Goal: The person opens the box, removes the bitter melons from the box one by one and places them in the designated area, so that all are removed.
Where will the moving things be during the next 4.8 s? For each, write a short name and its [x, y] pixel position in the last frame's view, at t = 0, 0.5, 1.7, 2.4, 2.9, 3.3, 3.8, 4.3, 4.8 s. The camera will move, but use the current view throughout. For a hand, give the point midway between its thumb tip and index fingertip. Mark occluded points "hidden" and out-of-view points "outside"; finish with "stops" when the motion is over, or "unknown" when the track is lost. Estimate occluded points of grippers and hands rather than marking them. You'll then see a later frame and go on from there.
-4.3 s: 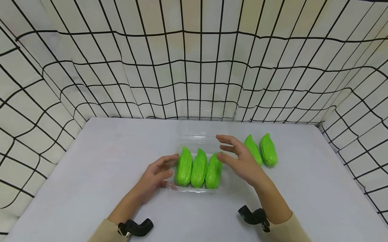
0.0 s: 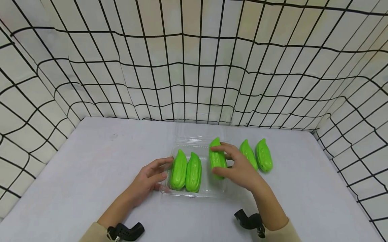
green bitter melon: [218, 159] [234, 150] [259, 144] [271, 145] [277, 146] [280, 149] [281, 152] stops
right hand: [204, 159] [221, 149] [246, 140] [258, 140] [264, 142] [267, 144] [269, 147] [269, 150] [269, 152]

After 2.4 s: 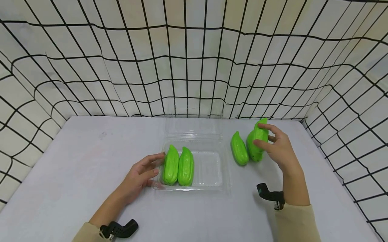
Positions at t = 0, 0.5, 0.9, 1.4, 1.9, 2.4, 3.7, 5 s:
green bitter melon: [261, 136] [266, 138] [269, 140] [271, 143] [272, 144] stops
right hand: [248, 132] [254, 134] [257, 135] [259, 138] [260, 142] [260, 143] [261, 126] [191, 151]

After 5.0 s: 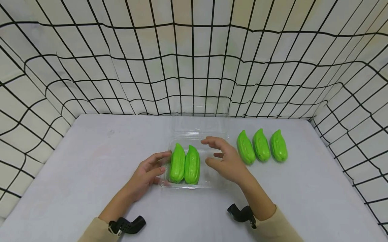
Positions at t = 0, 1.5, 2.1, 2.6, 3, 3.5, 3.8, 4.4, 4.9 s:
green bitter melon: [192, 165] [200, 165] [201, 166] [203, 166] [203, 165] [208, 159] [213, 157] [227, 159] [240, 162]
right hand: [197, 149] [189, 167] [192, 166] [190, 161] [191, 162] [193, 158] [200, 156] [215, 157] [229, 159]

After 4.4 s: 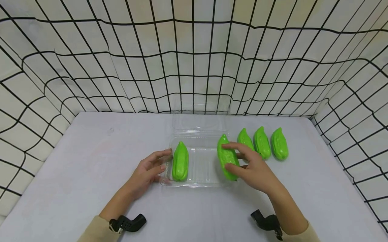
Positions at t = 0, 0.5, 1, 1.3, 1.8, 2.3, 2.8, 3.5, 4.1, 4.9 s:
green bitter melon: [228, 158] [241, 161] [253, 161] [261, 161] [267, 162] [266, 164] [266, 166] [266, 173] [265, 173] [262, 174]
right hand: [216, 156] [229, 157] [240, 156] [248, 156] [253, 157] [251, 159] [252, 161] [251, 168] stops

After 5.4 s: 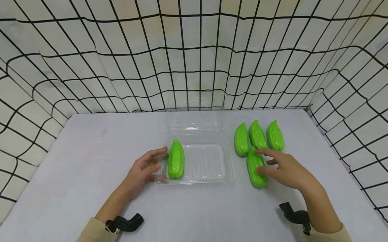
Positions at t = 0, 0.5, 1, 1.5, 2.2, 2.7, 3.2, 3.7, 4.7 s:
green bitter melon: [176, 160] [176, 160] [176, 160] [176, 160] [180, 160] [183, 159] [181, 161] [183, 164] [189, 159]
right hand: [246, 160] [246, 146] [214, 138] [179, 148] [171, 160] [172, 161] [172, 165] [173, 167] [177, 159]

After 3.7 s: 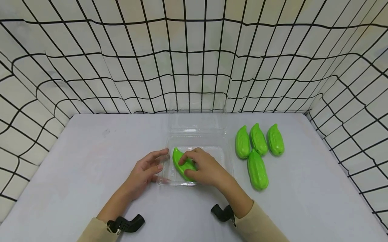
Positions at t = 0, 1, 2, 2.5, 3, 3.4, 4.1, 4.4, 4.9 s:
green bitter melon: [184, 165] [190, 161] [201, 150] [204, 148] [207, 146] [209, 144] [218, 141] [227, 143] [240, 145]
right hand: [176, 168] [179, 160] [189, 150] [192, 147] [195, 145] [198, 143] [208, 140] [216, 141] [229, 144]

